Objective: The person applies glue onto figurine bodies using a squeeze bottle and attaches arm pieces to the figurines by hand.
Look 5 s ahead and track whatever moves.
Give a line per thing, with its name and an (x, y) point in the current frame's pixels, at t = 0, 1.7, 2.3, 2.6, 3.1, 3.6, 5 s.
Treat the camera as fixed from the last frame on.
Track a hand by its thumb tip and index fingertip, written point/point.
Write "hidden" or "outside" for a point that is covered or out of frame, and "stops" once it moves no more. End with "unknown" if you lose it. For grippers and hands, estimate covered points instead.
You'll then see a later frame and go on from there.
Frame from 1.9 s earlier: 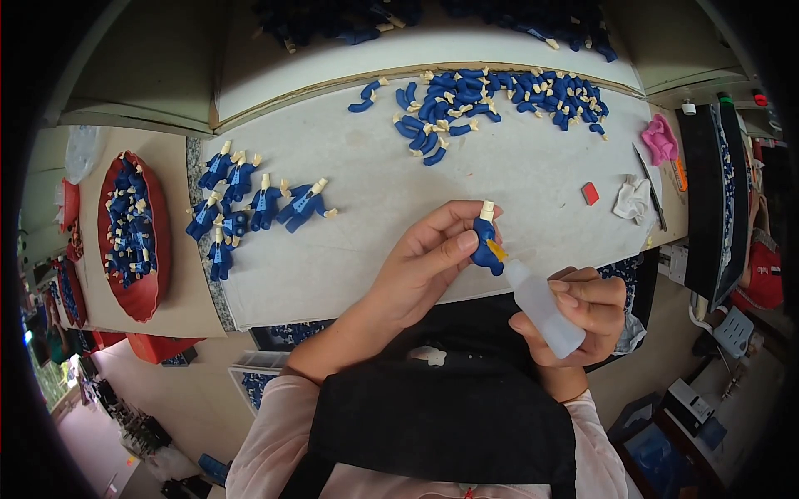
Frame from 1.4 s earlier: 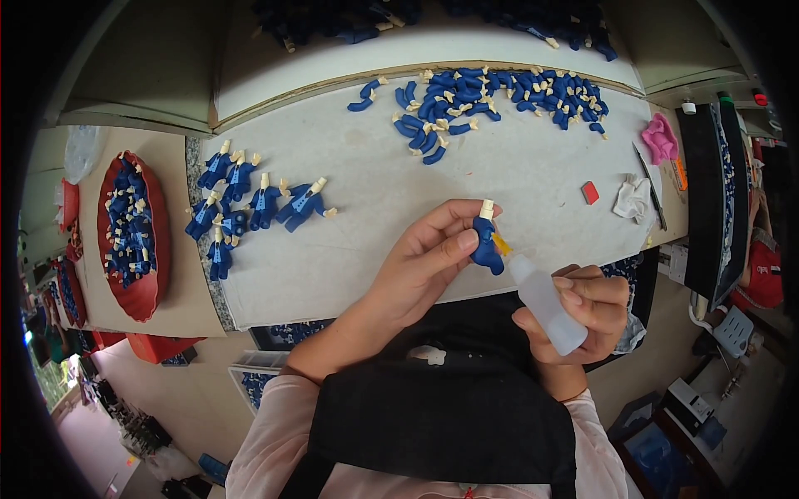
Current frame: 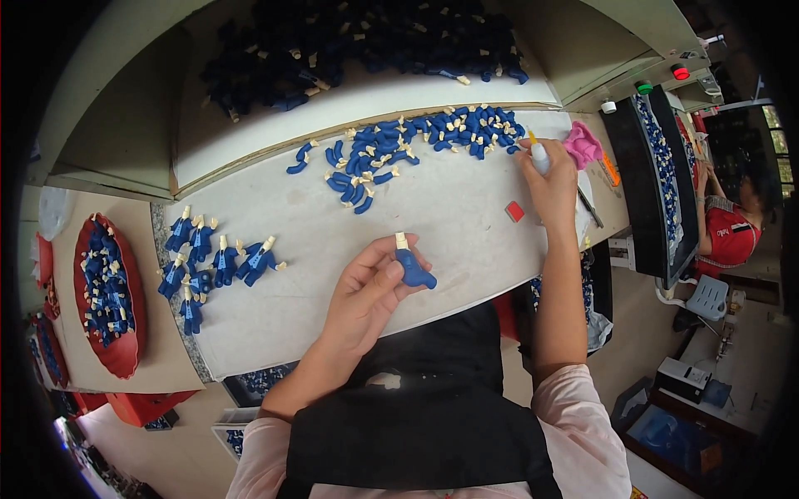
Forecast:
translucent glue bottle with yellow nozzle: (538, 155) (483, 316) (449, 345) (460, 341) (469, 334) (468, 330) (466, 338)
blue figurine body: (411, 266) (421, 276) (411, 273) (415, 277) (417, 282) (420, 287) (422, 287)
blue figurine arm piece: hidden (428, 275) (417, 278) (419, 289) (415, 292) stops
left hand: (395, 265)/(412, 239) (414, 278)/(421, 252) (412, 288)/(418, 255) (409, 280)/(422, 253) (401, 278)/(422, 256) stops
right hand: (524, 155)/(530, 148) (441, 283)/(439, 274) (427, 299)/(429, 290) (431, 302)/(442, 298) (427, 307)/(440, 292) (429, 308)/(443, 293) (426, 307)/(439, 299)

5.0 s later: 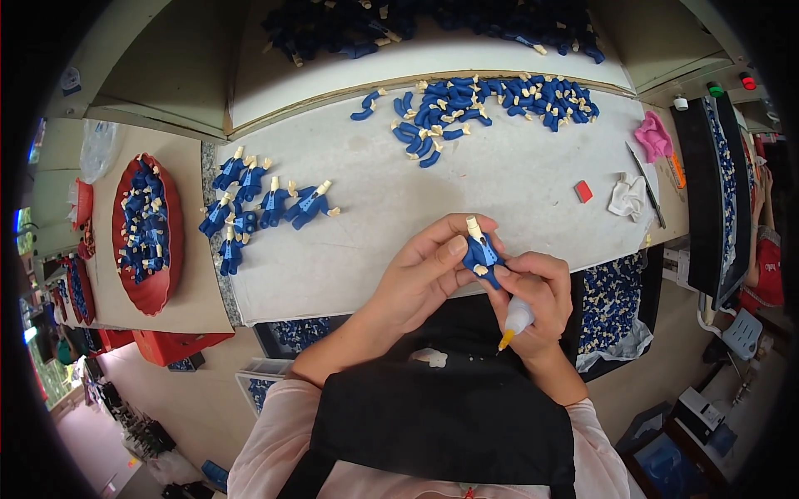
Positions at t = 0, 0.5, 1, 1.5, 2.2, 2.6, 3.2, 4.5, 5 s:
translucent glue bottle with yellow nozzle: (518, 316) (501, 314) (572, 298) (549, 327) (544, 322) (532, 323) (540, 314) (545, 142) (579, 223)
blue figurine body: (482, 253) (484, 248) (474, 256) (476, 265) (477, 266) (474, 258) (471, 255) (458, 240) (479, 252)
blue figurine arm piece: (472, 263) (466, 240) hidden hidden hidden (461, 236) (458, 237) hidden hidden
blue figurine arm piece: hidden hidden hidden hidden hidden hidden hidden (520, 136) (536, 214)
left hand: (459, 236)/(490, 224) (467, 236)/(490, 212) (456, 240)/(485, 214) (462, 251)/(493, 225) (463, 251)/(493, 224) (464, 245)/(477, 214) (467, 247)/(482, 219) (444, 227)/(465, 201) (468, 238)/(485, 211)
right hand: (482, 277)/(497, 269) (485, 278)/(494, 261) (549, 310)/(586, 281) (506, 343)/(563, 321) (503, 335)/(558, 320) (489, 338)/(541, 323) (502, 329)/(555, 305) (510, 148)/(513, 117) (532, 220)/(535, 202)

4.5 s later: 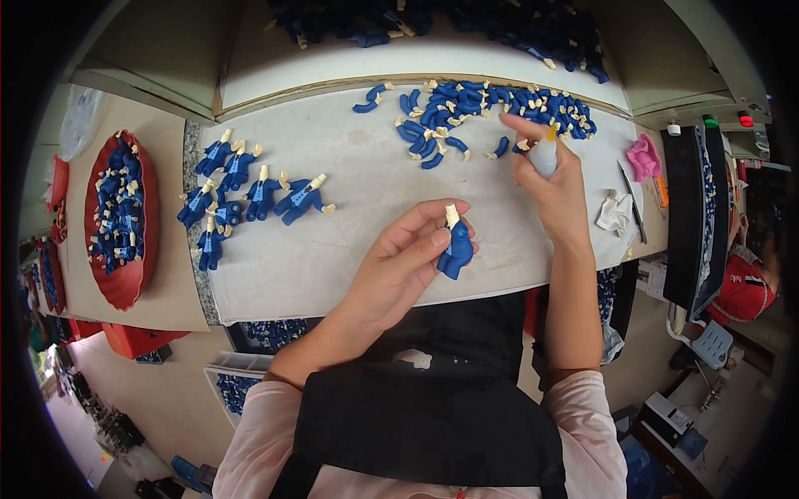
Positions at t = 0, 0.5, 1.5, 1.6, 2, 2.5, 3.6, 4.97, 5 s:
translucent glue bottle with yellow nozzle: (544, 155) (575, 237) (536, 300) (535, 300) (527, 303) (523, 290) (521, 318) (529, 285) (528, 285)
blue figurine body: (456, 246) (481, 260) (480, 264) (480, 264) (479, 267) (473, 261) (490, 271) (486, 265) (484, 264)
blue figurine arm piece: (521, 146) (534, 225) (504, 268) (504, 268) (498, 270) (494, 262) (500, 281) (500, 262) (499, 262)
left hand: (444, 232)/(464, 207) (468, 244)/(484, 218) (476, 268)/(486, 236) (475, 268)/(485, 237) (468, 270)/(478, 244) (471, 263)/(480, 237) (466, 272)/(476, 259) (471, 266)/(481, 240) (470, 264)/(480, 238)
right hand: (509, 157)/(516, 126) (531, 230)/(534, 213) (495, 273)/(511, 258) (497, 272)/(509, 259) (490, 276)/(503, 263) (487, 268)/(500, 257) (482, 277)/(505, 268) (493, 267)/(501, 257) (492, 266)/(500, 256)

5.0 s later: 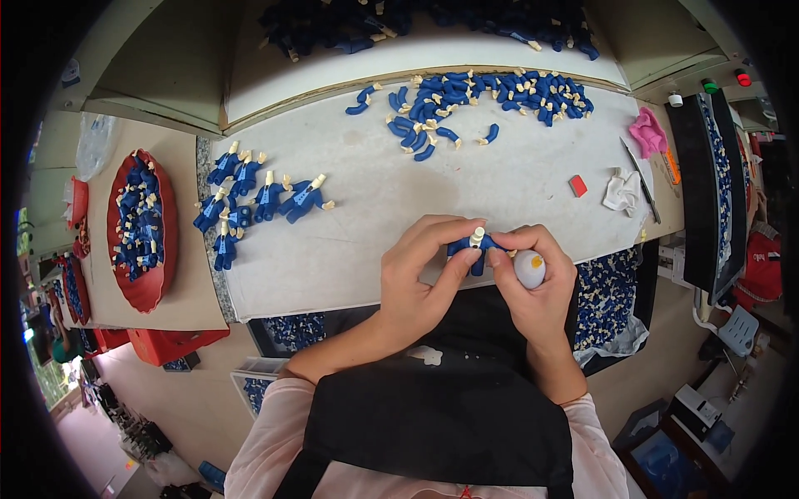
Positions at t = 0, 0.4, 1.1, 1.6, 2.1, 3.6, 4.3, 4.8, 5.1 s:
translucent glue bottle with yellow nozzle: (531, 269) (517, 247) (546, 239) (560, 242) (600, 262) (543, 314) stops
blue figurine body: (477, 248) (437, 225) (310, 193) stops
blue figurine body: hidden hidden hidden outside (463, 230) (482, 249) (475, 233) (484, 244) (486, 248)
blue figurine arm piece: (497, 247) (452, 210) (324, 179) stops
left hand: (470, 252)/(476, 224) (437, 223)/(448, 198) (394, 39)/(397, 13) (414, 7)/outside (461, 214)/(483, 191) (468, 242)/(485, 210) (466, 236)/(475, 197) (471, 235)/(492, 206) (473, 236)/(494, 210)
right hand: (492, 252)/(500, 241) (483, 236)/(490, 210) (525, 244)/(547, 202) (544, 250)/(556, 218) (579, 272)/(612, 254) (502, 332)/(562, 312) (497, 328)/(555, 308) (502, 331)/(557, 304) (504, 326)/(559, 304)

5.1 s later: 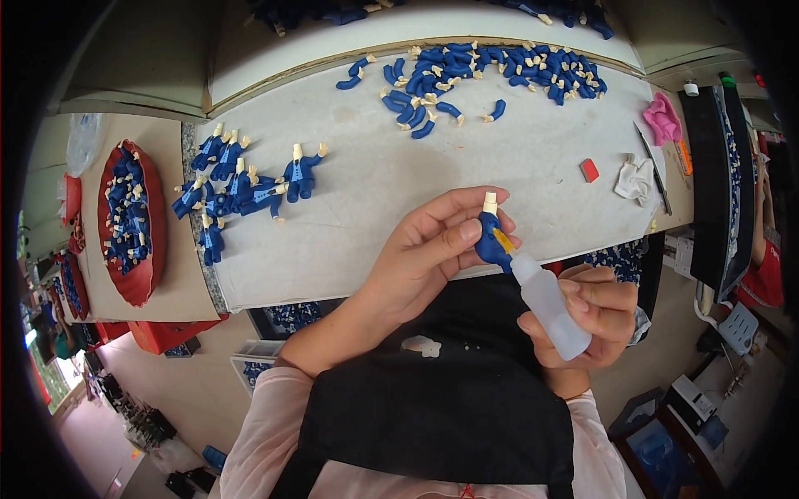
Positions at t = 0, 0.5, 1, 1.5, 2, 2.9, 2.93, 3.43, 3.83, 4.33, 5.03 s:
translucent glue bottle with yellow nozzle: (549, 306) (549, 305) (607, 148) (586, 102) (604, 174) (578, 262) (577, 263) (564, 279) (557, 283) (539, 311) (505, 328)
blue figurine body: (491, 236) (487, 231) (459, 216) (463, 212) (478, 216) (486, 224) (486, 224) (488, 227) (490, 229) (485, 232) (482, 231)
blue figurine arm piece: hidden hidden hidden hidden (543, 155) (510, 220) (510, 220) (503, 220) (503, 225) (494, 236) (488, 240)
blue figurine arm piece: hidden hidden hidden hidden (532, 146) (481, 148) stops
left hand: (478, 223)/(500, 193) (475, 219)/(494, 188) (438, 206)/(457, 171) (445, 203)/(464, 172) (460, 205)/(476, 174) (468, 212)/(484, 179) (470, 212)/(485, 180) unknown
right hand: (509, 322)/(569, 302) (510, 321)/(568, 300) (574, 142)/(586, 122) (565, 100)/(572, 92) (556, 158)/(563, 149) (518, 233)/(527, 218) (517, 233)/(526, 219) (512, 233)/(520, 223) (509, 236)/(516, 223) (507, 251)/(511, 239) (500, 263)/(504, 256)

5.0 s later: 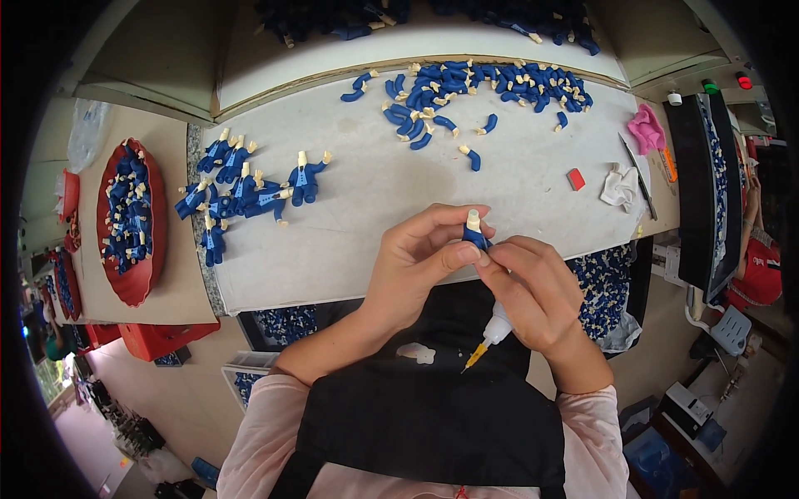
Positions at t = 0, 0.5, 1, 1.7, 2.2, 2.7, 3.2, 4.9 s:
translucent glue bottle with yellow nozzle: (498, 327) (517, 332) (529, 315) (523, 294) (517, 291) (588, 282) (551, 314) (540, 313)
blue figurine body: (474, 236) (481, 246) (483, 256) (480, 263) (474, 241) (472, 244) (475, 254) (472, 245)
blue figurine arm piece: (481, 243) (473, 257) (476, 268) (476, 279) hidden hidden hidden (459, 229)
left hand: (470, 247)/(479, 209) (464, 237)/(479, 194) (465, 247)/(482, 200) (462, 271)/(467, 200) (465, 236)/(460, 200) (459, 226)/(476, 189) (467, 234)/(489, 199) (470, 240)/(482, 202)
right hand: (491, 266)/(495, 258) (487, 283)/(503, 276) (477, 287)/(509, 265) (471, 288)/(501, 255) (479, 283)/(520, 257) (555, 287)/(602, 259) (509, 338)/(568, 305) (497, 333)/(554, 307)

